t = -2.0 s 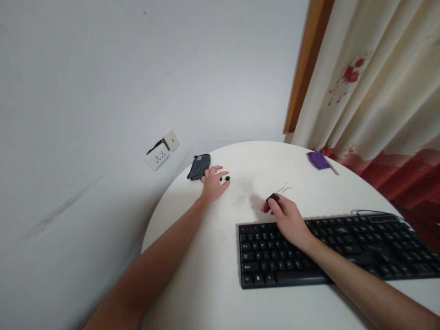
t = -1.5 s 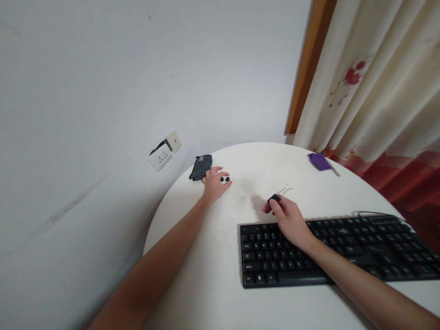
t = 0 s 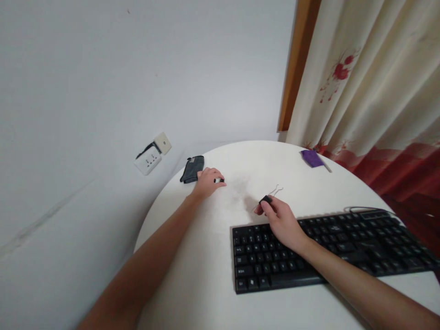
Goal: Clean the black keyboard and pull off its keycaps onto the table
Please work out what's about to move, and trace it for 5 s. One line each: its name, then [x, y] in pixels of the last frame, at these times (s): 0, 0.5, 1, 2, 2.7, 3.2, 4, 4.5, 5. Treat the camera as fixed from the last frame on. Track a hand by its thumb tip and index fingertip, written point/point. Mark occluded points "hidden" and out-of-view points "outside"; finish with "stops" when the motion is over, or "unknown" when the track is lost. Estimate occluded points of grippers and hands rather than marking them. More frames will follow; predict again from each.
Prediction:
black binder clip: [265, 201] [266, 202] [266, 202] [265, 203] [265, 206] [261, 213] [260, 212] [264, 203] [273, 197]
black keycap: hidden hidden hidden hidden hidden hidden hidden [261, 222] [260, 209]
left hand: [226, 183]/[224, 181] [224, 184]/[223, 180] [224, 183]/[223, 179] [214, 183]/[214, 180] [238, 193]/[241, 193] [255, 239]/[255, 229] [258, 237]/[253, 230] [260, 231]/[260, 226] [261, 215]/[265, 210]
right hand: [263, 202]/[259, 212] [263, 203]/[258, 212] [263, 204]/[258, 212] [263, 204]/[258, 213] [262, 209]/[261, 216] [260, 217]/[262, 225] [258, 218]/[259, 224] [261, 207]/[263, 216] [269, 199]/[268, 205]

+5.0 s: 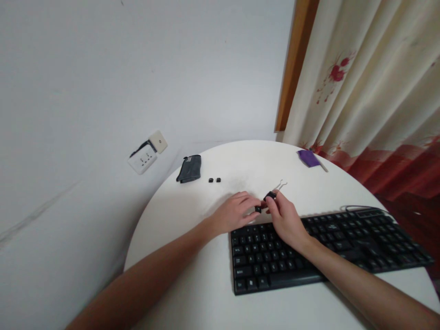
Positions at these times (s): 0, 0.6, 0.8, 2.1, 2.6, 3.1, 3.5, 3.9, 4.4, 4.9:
black binder clip: [270, 196] [270, 196] [270, 195] [269, 196] [268, 198] [268, 198] [268, 199] [268, 199] [270, 200] [267, 206]
black keycap: [258, 209] [261, 207] [262, 207] [224, 181] stops
left hand: [259, 214]/[262, 210] [259, 211]/[263, 208] [260, 212]/[264, 208] [225, 183]/[225, 180] [225, 183]/[225, 177] [224, 183]/[224, 175] [222, 182]/[223, 174] [222, 183]/[223, 173] [241, 199]/[245, 200] [261, 232]/[264, 228]
right hand: [267, 198]/[265, 204] [267, 197]/[266, 202] [267, 197]/[266, 204] [267, 198]/[264, 206] [266, 200]/[263, 208] [265, 201]/[263, 209] [265, 201]/[262, 209] [265, 201]/[263, 209] [267, 202]/[268, 209] [265, 210]/[266, 218]

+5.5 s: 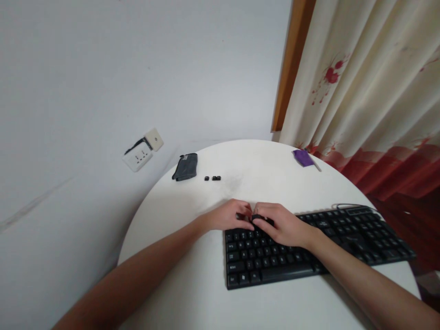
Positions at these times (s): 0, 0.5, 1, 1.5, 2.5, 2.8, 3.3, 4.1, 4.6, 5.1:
black binder clip: [257, 217] [257, 207] [258, 201] [266, 198] [265, 196] [266, 195] [264, 197] stops
black keycap: hidden hidden [255, 219] [253, 206] [255, 212] [253, 205] [228, 181] [224, 179] stops
left hand: [254, 231]/[252, 226] [257, 231]/[255, 227] [257, 225]/[255, 224] [256, 213]/[258, 206] [256, 215]/[259, 212] [255, 209]/[255, 203] [229, 184]/[228, 181] [224, 181]/[223, 174] stops
right hand: [256, 222]/[260, 228] [255, 213]/[255, 219] [255, 207]/[255, 215] [260, 199]/[260, 208] [259, 200]/[259, 210] stops

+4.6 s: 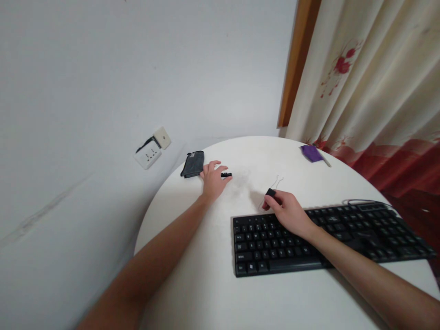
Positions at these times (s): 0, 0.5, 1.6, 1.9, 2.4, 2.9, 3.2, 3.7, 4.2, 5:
black binder clip: [270, 193] [270, 193] [270, 193] [270, 194] [274, 192] [274, 198] [272, 207] [270, 198] [268, 194] [273, 191]
black keycap: hidden hidden hidden hidden hidden hidden hidden hidden [269, 213] [265, 204]
left hand: [230, 177]/[228, 170] [230, 177]/[228, 169] [228, 178]/[227, 167] [228, 177]/[228, 167] [231, 177]/[233, 169] [268, 217]/[269, 216] [271, 221]/[269, 218] [270, 218]/[266, 219] [270, 217]/[267, 216] [263, 207]/[266, 204]
right hand: [266, 197]/[264, 208] [266, 197]/[265, 208] [265, 198]/[265, 208] [266, 198]/[264, 208] [268, 195]/[267, 204] [271, 203]/[272, 209] [271, 211]/[275, 217] [268, 204]/[270, 211] [266, 199]/[268, 207] [268, 194]/[267, 202]

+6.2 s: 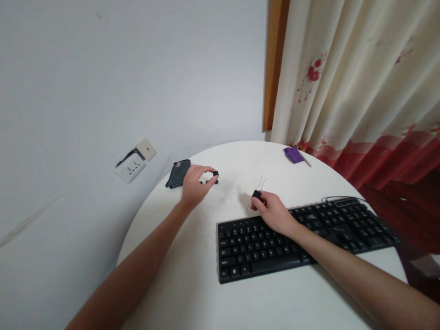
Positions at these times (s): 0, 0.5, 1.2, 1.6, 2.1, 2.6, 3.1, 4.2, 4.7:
black binder clip: [256, 194] [256, 196] [257, 197] [257, 197] [257, 197] [256, 198] [256, 198] [259, 194] [279, 176]
black keycap: [215, 173] [222, 181] stops
left hand: [218, 176]/[216, 172] [223, 184]/[223, 182] [222, 184]/[223, 174] [221, 183]/[222, 173] [220, 184]/[221, 173] [222, 186]/[223, 173] [219, 183]/[220, 170] [226, 184]/[227, 178] [266, 282]/[265, 217]
right hand: [253, 199]/[252, 208] [252, 200]/[252, 209] [253, 201]/[253, 209] [253, 201]/[254, 210] [253, 201]/[253, 210] [253, 202]/[253, 211] [252, 202]/[253, 211] [255, 197]/[255, 206] [273, 177]/[271, 186]

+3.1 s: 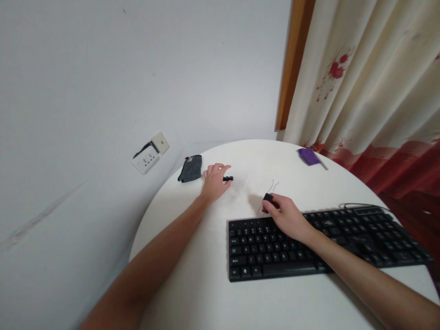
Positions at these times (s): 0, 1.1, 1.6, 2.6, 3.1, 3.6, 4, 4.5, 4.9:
black keyboard: [326, 241] [326, 241] [325, 242] [299, 238] stops
black binder clip: [267, 198] [271, 194] [294, 177] [266, 199] [264, 202] [269, 195] [273, 192] stops
left hand: [229, 181]/[230, 167] [236, 182]/[237, 176] [276, 285]/[277, 218] [262, 217]/[257, 215] [262, 216]/[256, 215] [263, 214]/[264, 213] [263, 210]/[265, 202] [263, 210]/[266, 207] [263, 211]/[267, 209]
right hand: [264, 202]/[264, 211] [267, 197]/[266, 206] [287, 178]/[284, 187] [261, 205]/[261, 209] [260, 206]/[261, 212] [263, 198]/[264, 206] [267, 195]/[266, 199] stops

